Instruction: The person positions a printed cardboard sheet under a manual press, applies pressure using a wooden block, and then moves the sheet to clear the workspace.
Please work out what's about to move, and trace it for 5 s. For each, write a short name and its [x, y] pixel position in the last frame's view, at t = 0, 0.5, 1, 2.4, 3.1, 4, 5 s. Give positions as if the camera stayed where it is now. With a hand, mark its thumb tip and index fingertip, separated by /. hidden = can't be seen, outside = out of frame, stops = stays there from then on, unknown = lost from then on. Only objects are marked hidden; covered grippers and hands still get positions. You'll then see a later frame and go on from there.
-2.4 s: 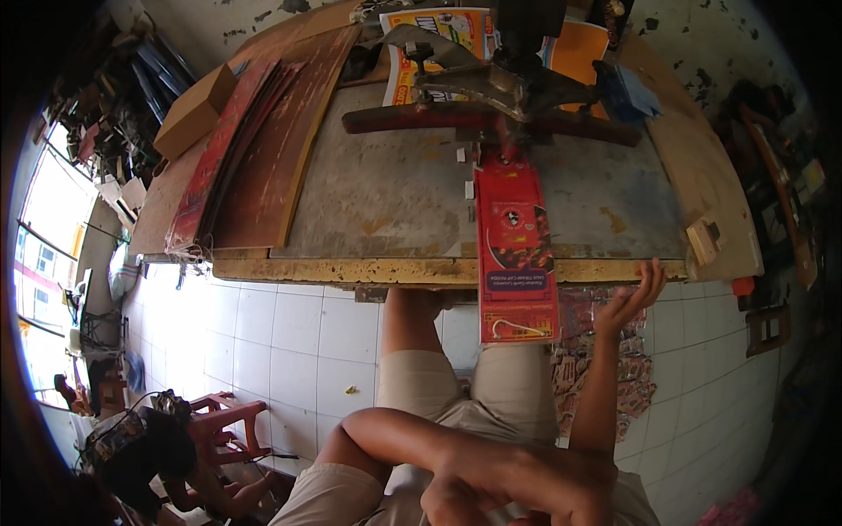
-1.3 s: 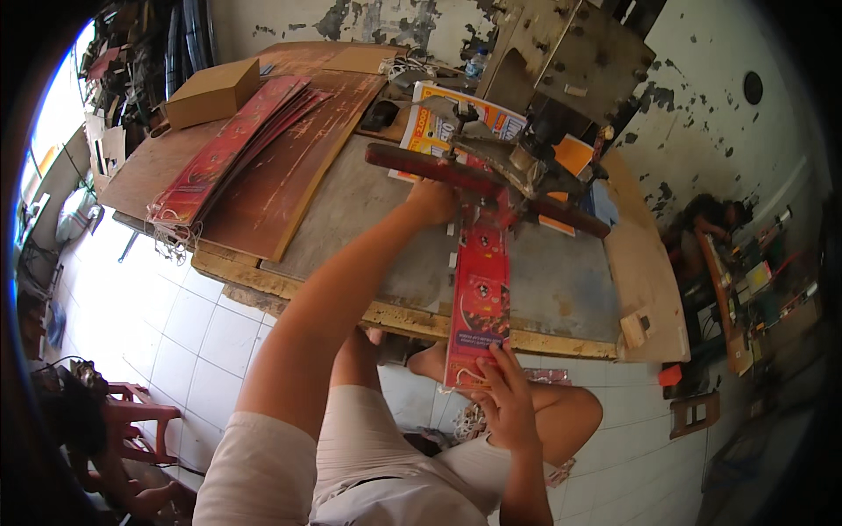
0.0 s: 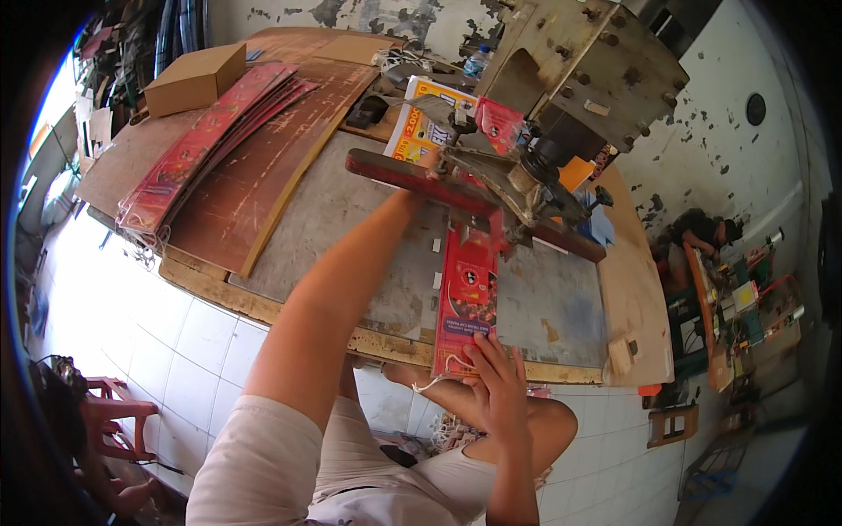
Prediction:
left hand: [447, 180]/[456, 160] [416, 273]/[419, 236] [438, 334]/[441, 297] [439, 333]/[443, 297] [442, 333]/[444, 297] [442, 332]/[444, 299] [434, 363]/[443, 329]
right hand: [468, 379]/[469, 346] [466, 353]/[470, 319] [458, 349]/[468, 315] [456, 349]/[471, 314] [456, 350]/[470, 314] [458, 349]/[472, 314] [615, 357]/[627, 343]

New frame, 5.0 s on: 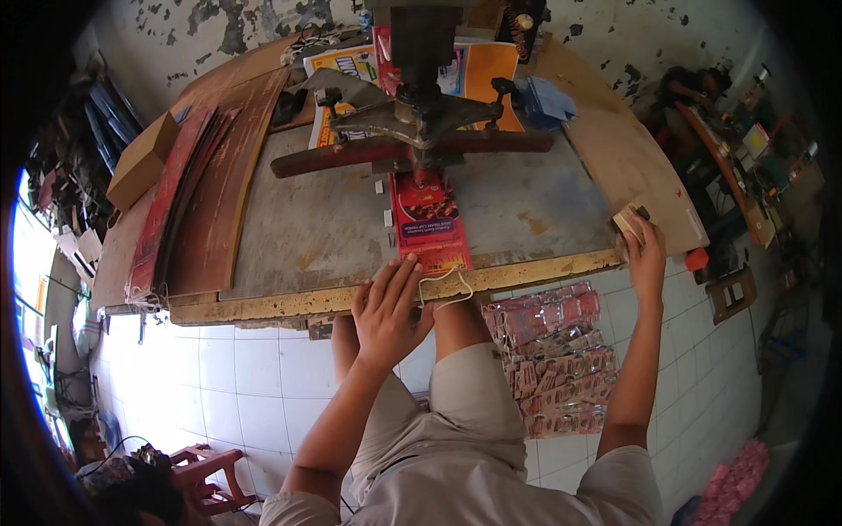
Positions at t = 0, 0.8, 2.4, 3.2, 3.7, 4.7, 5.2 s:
wooden block: [631, 221] [504, 235] stops
clear plastic sheet: hidden hidden [570, 215] [584, 207] [591, 195] [591, 189] [575, 209]
left hand: [425, 301]/[416, 264] [422, 302]/[413, 266] [418, 305]/[411, 270] [418, 305]/[412, 269] [418, 306]/[413, 269] [418, 306]/[412, 270] [454, 316]/[437, 275]
right hand: [628, 234]/[636, 215] [557, 218]/[562, 194] [589, 231]/[576, 211] [590, 200]/[590, 197] [609, 197]/[608, 197] [605, 198]/[604, 197] [583, 212]/[587, 214]

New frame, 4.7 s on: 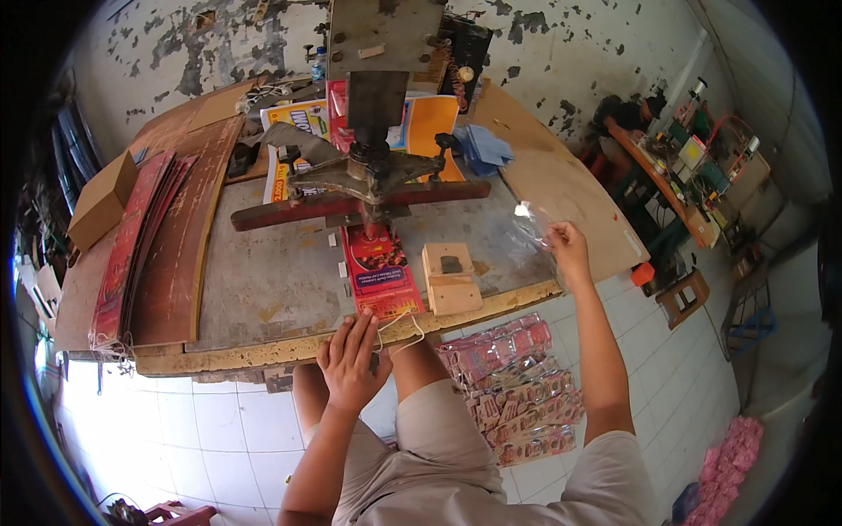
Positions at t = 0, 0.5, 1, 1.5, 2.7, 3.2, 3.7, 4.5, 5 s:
wooden block: [451, 277] [451, 277] [451, 277] [451, 277] [449, 279] [449, 279] [451, 279] [431, 297] [374, 253]
clear plastic sheet: [529, 226] [515, 247] [588, 235] hidden hidden hidden hidden hidden hidden
left hand: [376, 351]/[368, 317] [411, 356]/[393, 319] [533, 329]/[522, 286] [493, 349]/[491, 309] [436, 293]/[440, 264] [436, 294]/[441, 266] [415, 309]/[409, 277] [432, 343]/[407, 299] [429, 339]/[405, 299]
right hand: [543, 233]/[542, 232] [522, 249]/[527, 249] [580, 233]/[580, 233] [465, 266]/[447, 248] [471, 277]/[466, 241] [469, 278]/[467, 248] [475, 293]/[475, 267] [451, 346]/[445, 309] [387, 288]/[378, 261]

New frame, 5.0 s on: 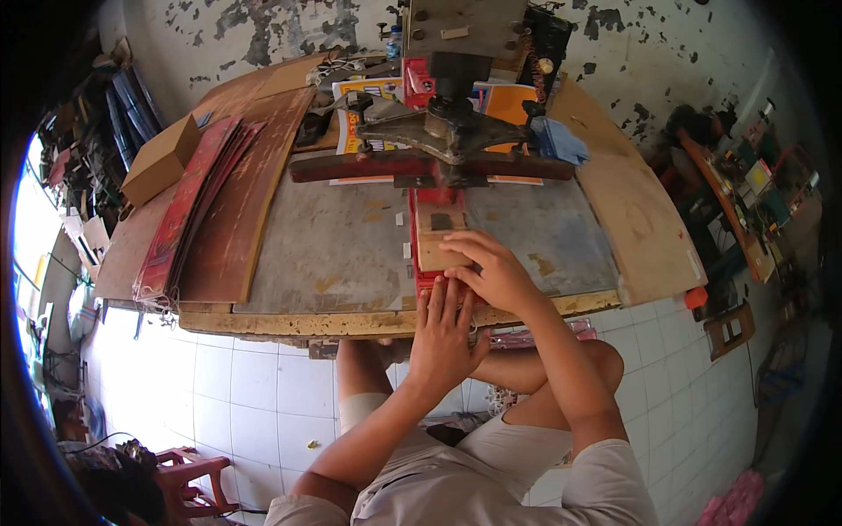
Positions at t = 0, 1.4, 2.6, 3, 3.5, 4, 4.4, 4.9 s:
left hand: [485, 331]/[467, 288] [485, 338]/[469, 292] [393, 252]/[411, 218] [391, 252]/[408, 217] [417, 293]/[424, 250] [435, 303]/[436, 272] stops
right hand: [451, 274]/[445, 246] [451, 267]/[449, 241] [449, 268]/[450, 237] [448, 270]/[457, 241] [443, 268]/[476, 240] [437, 267]/[465, 226] [438, 267]/[466, 226] [453, 262]/[465, 237]

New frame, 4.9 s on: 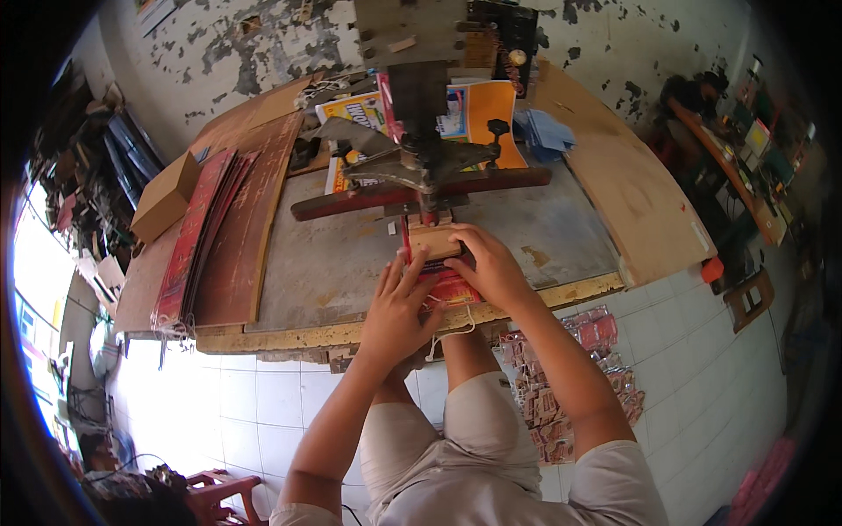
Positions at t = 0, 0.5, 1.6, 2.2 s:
wooden block: [433, 241] [514, 273] [644, 229] [638, 227]
left hand: [438, 305]/[433, 279] [403, 350]/[396, 324] [400, 350]/[389, 330] [401, 349]/[392, 330]
right hand: [448, 264]/[455, 238] [530, 310]/[543, 284] [642, 247]/[657, 233] [567, 279]/[578, 264]

